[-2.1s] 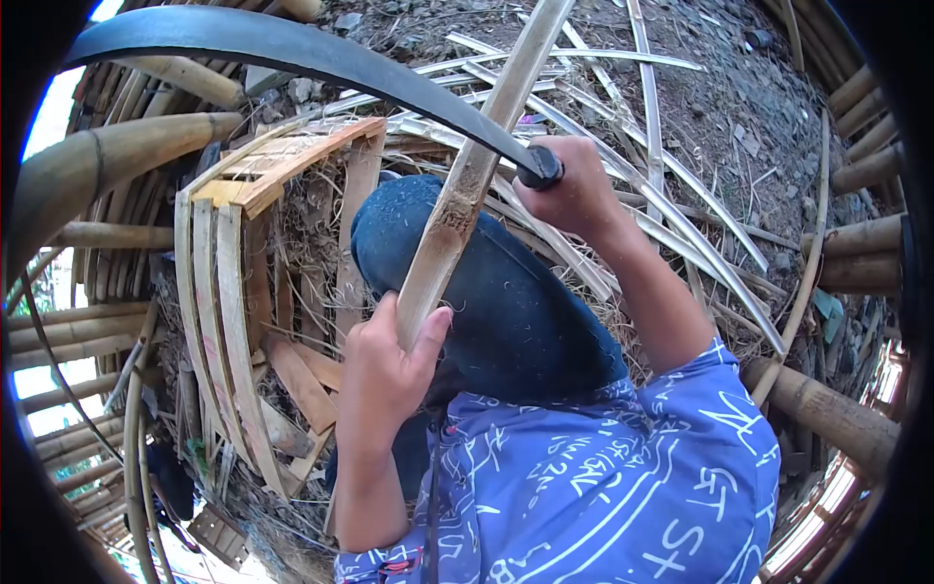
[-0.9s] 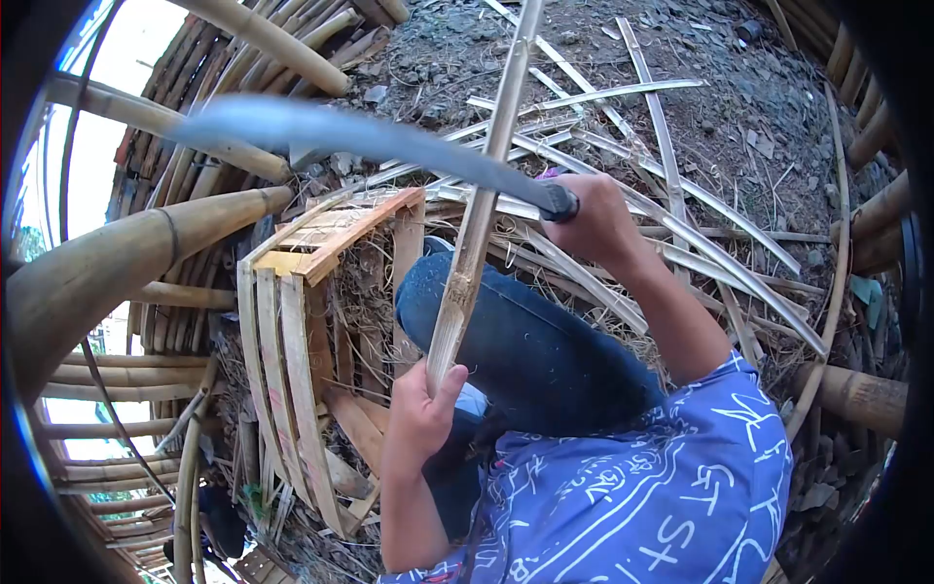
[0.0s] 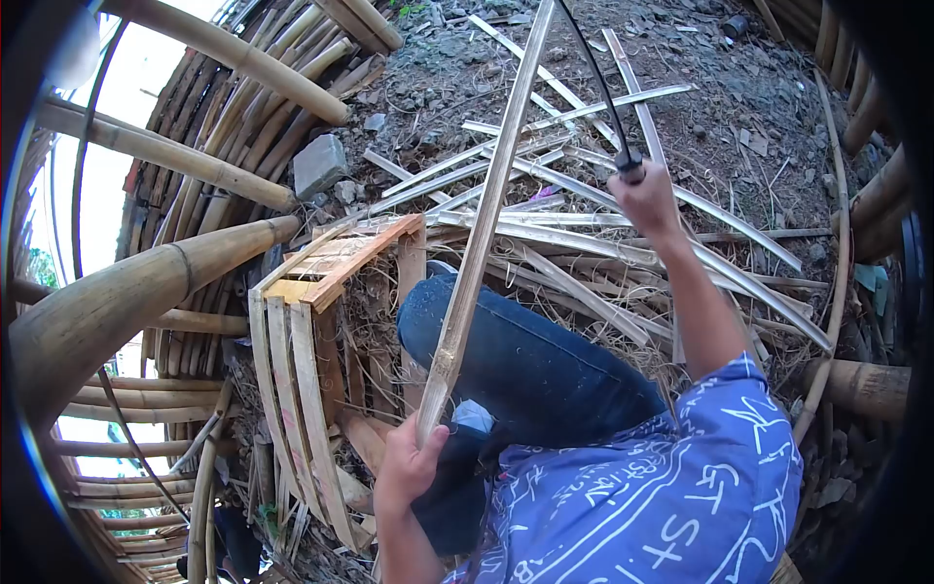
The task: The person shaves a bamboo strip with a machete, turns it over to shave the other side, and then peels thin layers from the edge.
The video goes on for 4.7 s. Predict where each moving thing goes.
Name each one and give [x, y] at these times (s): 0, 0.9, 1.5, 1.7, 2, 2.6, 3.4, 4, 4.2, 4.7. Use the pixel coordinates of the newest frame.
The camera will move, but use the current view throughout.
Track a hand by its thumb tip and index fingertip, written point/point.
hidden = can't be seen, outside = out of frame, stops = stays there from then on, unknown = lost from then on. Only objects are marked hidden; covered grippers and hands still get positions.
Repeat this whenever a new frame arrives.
machete: [598, 76] [460, 163] [451, 167] [437, 203] [470, 164] [571, 106] [581, 70] [439, 41] [391, 83] [436, 70]
long flat bamboo strip: [461, 310] [459, 345] [468, 342] [457, 349] [455, 354] [444, 366] [337, 324] [301, 245] [302, 235] [294, 270]
left hand: [444, 422]/[438, 414] [446, 435]/[419, 448] [445, 438]/[420, 447] [446, 440]/[421, 448] [443, 444]/[419, 452] [424, 463]/[401, 473] [325, 412]/[315, 401] [290, 312]/[274, 307] [295, 291]/[275, 290] [297, 308]/[274, 306]
right hand: [612, 176]/[618, 184] [565, 199]/[571, 200] [565, 245]/[575, 246] [545, 227]/[554, 227] [562, 201]/[567, 199] [614, 171]/[619, 172] [596, 163]/[608, 162] [459, 158]/[466, 142] [427, 167]/[430, 156] [476, 157]/[480, 148]

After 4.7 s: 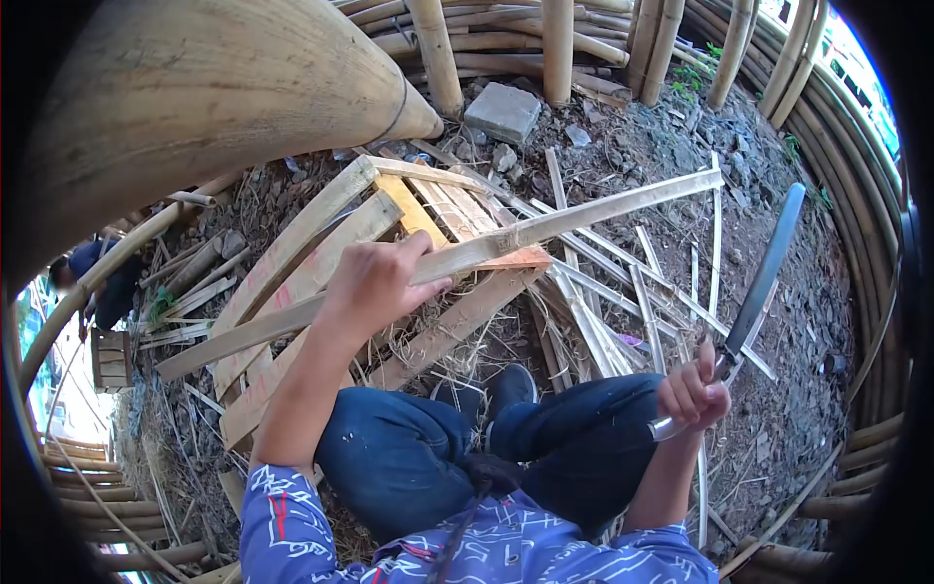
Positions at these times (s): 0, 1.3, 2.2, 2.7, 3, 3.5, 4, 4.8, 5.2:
machete: [756, 299] [736, 386] [647, 303] [617, 296] [613, 313] [602, 324] [600, 372] [566, 369] [651, 391]
long flat bamboo strip: [482, 248] [532, 278] [568, 305] [547, 320] [542, 344] [519, 358] [510, 380] [502, 388] [512, 393]
left hand: [445, 281]/[424, 253] [460, 310]/[444, 286] [488, 341]/[475, 316] [463, 349]/[460, 330] [457, 363]/[455, 344] [435, 385]/[435, 360] [434, 385]/[437, 378] [420, 392]/[413, 384] [417, 402]/[412, 381]
right hand: [708, 381]/[710, 371] [694, 446]/[696, 443] [568, 408]/[584, 401] [562, 440]/[575, 424] [536, 447]/[549, 436] [524, 449]/[538, 441] [509, 472]/[522, 464] [491, 483]/[506, 475] [553, 462]/[565, 455]

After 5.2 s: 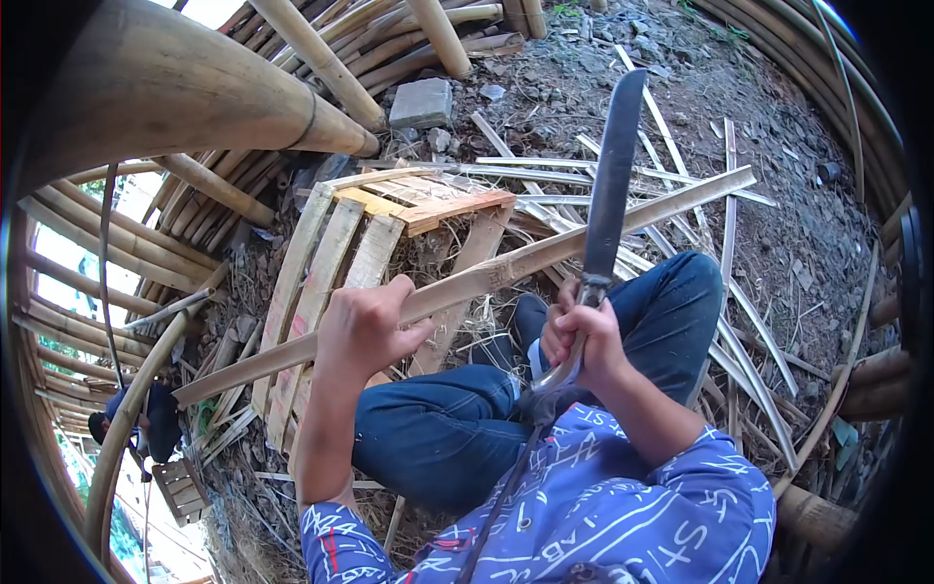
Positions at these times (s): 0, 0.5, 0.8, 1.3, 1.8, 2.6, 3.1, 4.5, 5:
machete: [607, 207] [616, 201] [540, 210] [530, 223] [580, 203] [650, 197] [685, 218] [668, 226] [699, 198]
long flat bamboo strip: [493, 273] [496, 280] [499, 282] [491, 275] [464, 271] [510, 285] [529, 308] [552, 287] [514, 308]
left hand: [418, 318]/[404, 298] [418, 332]/[407, 311] [428, 331]/[415, 312] [412, 329]/[405, 309] [396, 323]/[380, 310] [450, 330]/[442, 308] [383, 279]/[494, 216] [429, 391]/[402, 325] [373, 415]/[341, 398]
right hand: [561, 315]/[571, 306] [551, 327]/[565, 320] [514, 362]/[527, 354] [522, 365]/[531, 354] [538, 339]/[549, 331] [598, 241]/[599, 267] [611, 238]/[613, 249] [601, 247]/[600, 252] [655, 206]/[655, 217]

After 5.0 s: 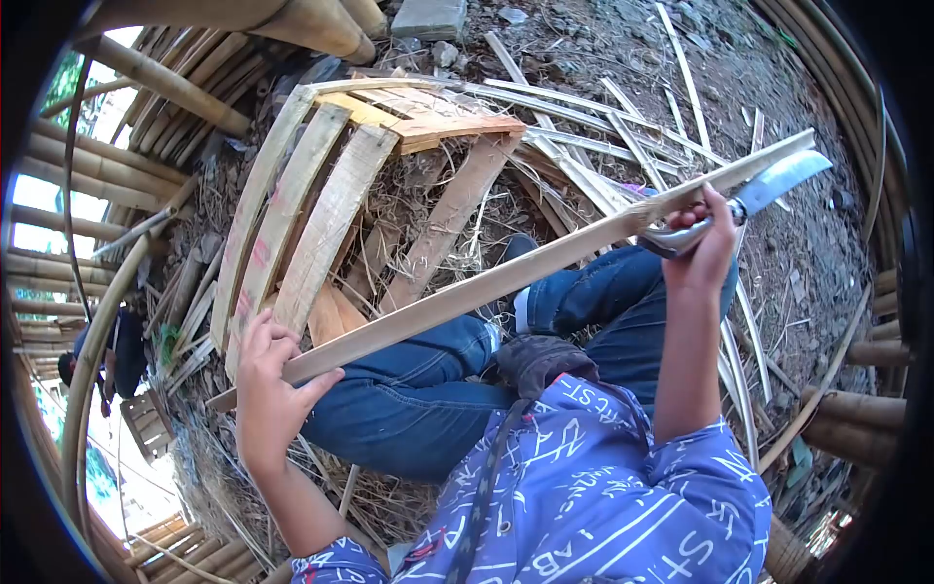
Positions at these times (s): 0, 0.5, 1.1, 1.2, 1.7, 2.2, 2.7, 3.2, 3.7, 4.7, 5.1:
machete: [759, 190] [808, 203] [739, 235] [738, 234] [732, 238] [735, 236] [708, 246] [726, 249] [718, 253] [684, 278] [699, 273]
long flat bamboo strip: [533, 266] [594, 263] [662, 283] [659, 283] [649, 285] [648, 283] [647, 281] [643, 283] [634, 297] [611, 311] [602, 323]
left hand: [339, 376]/[302, 353] [462, 353]/[412, 350] [528, 345]/[464, 346] [521, 348]/[460, 347] [509, 350]/[447, 349] [506, 352]/[448, 348] [494, 357]/[439, 349] [489, 362]/[437, 353] [495, 372]/[441, 367] [496, 380]/[449, 375] [511, 388]/[458, 381]
right hand: [709, 181]/[704, 193] [751, 258]/[752, 243] [724, 330]/[726, 334] [728, 323]/[726, 331] [716, 317]/[713, 322] [719, 310]/[714, 316] [703, 322]/[699, 331] [703, 316]/[699, 323] [693, 325]/[694, 332] [676, 342]/[674, 350] [673, 348]/[671, 352]

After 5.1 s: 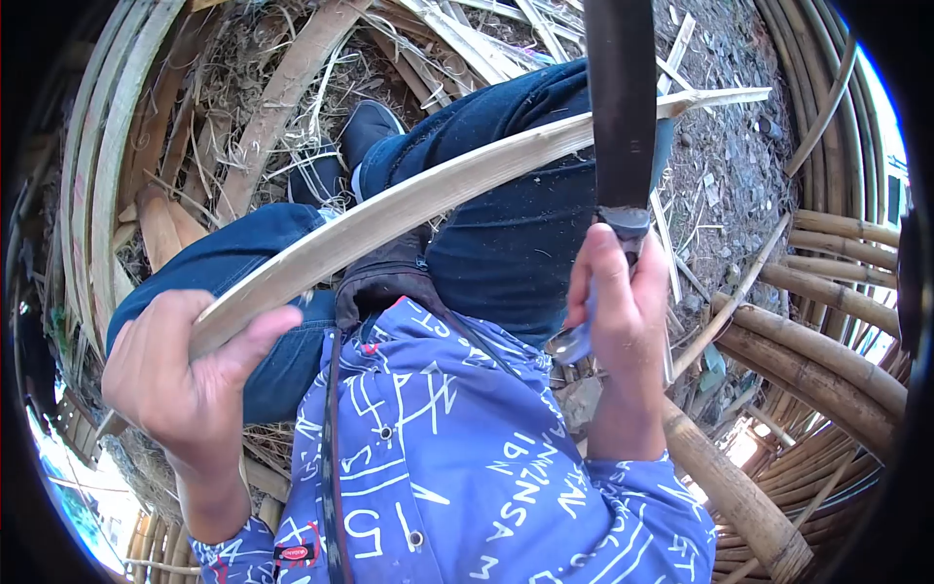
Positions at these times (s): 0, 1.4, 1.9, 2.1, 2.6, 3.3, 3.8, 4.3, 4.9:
machete: [623, 117] [642, 134] [644, 129] [650, 129] [657, 144] [661, 138] [662, 137] [634, 138] [593, 154]
long flat bamboo strip: [445, 184] [439, 213] [452, 202] [452, 206] [421, 237] [449, 215] [442, 217] [426, 224] [393, 231]
left hand: [291, 312]/[204, 313] [344, 294]/[259, 306] [339, 287]/[257, 298] [339, 290]/[255, 301] [336, 299]/[259, 314] [338, 289]/[257, 304] [334, 292]/[256, 303] [334, 297]/[263, 292] [328, 293]/[265, 285]
right hand: [579, 231]/[574, 238] [612, 253]/[598, 264] [609, 251]/[595, 265] [609, 255]/[596, 270] [622, 265]/[603, 273] [623, 259]/[606, 270] [626, 253]/[606, 263] [598, 267]/[583, 275] [585, 274]/[571, 287]

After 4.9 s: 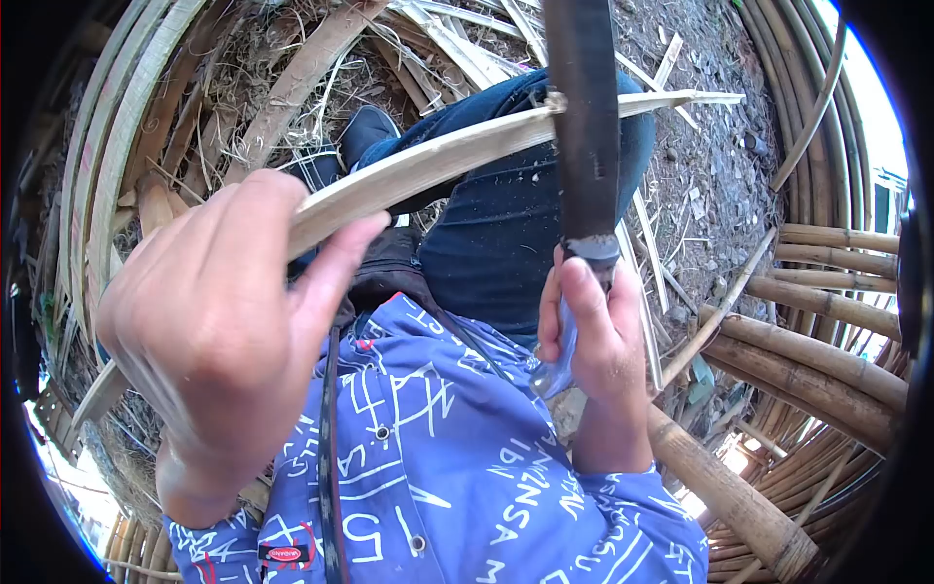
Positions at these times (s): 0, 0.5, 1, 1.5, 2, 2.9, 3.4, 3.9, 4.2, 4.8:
machete: [585, 131] [560, 137] [563, 130] [546, 127] [687, 84] [582, 132] [585, 131] [595, 142] [576, 147] [555, 160]
long flat bamboo strip: [416, 169] [397, 179] [382, 183] [362, 194] [417, 216] [422, 245] [411, 245] [409, 251] [393, 255] [373, 281]
left hand: [345, 231]/[292, 203] [342, 233]/[292, 210] [343, 231]/[296, 204] [353, 234]/[299, 198] [353, 281]/[332, 243] [246, 402]/[221, 411] [235, 393]/[211, 402] [239, 399]/[214, 405] [244, 391]/[215, 399] [255, 402]/[226, 402]
right hand: [581, 236]/[567, 254] [555, 245]/[548, 259] [557, 237]/[537, 254] [533, 247]/[517, 260] [559, 152]/[574, 159] [559, 319]/[561, 271] [553, 311]/[564, 291] [547, 324]/[555, 291] [535, 338]/[545, 309] [531, 339]/[542, 316]

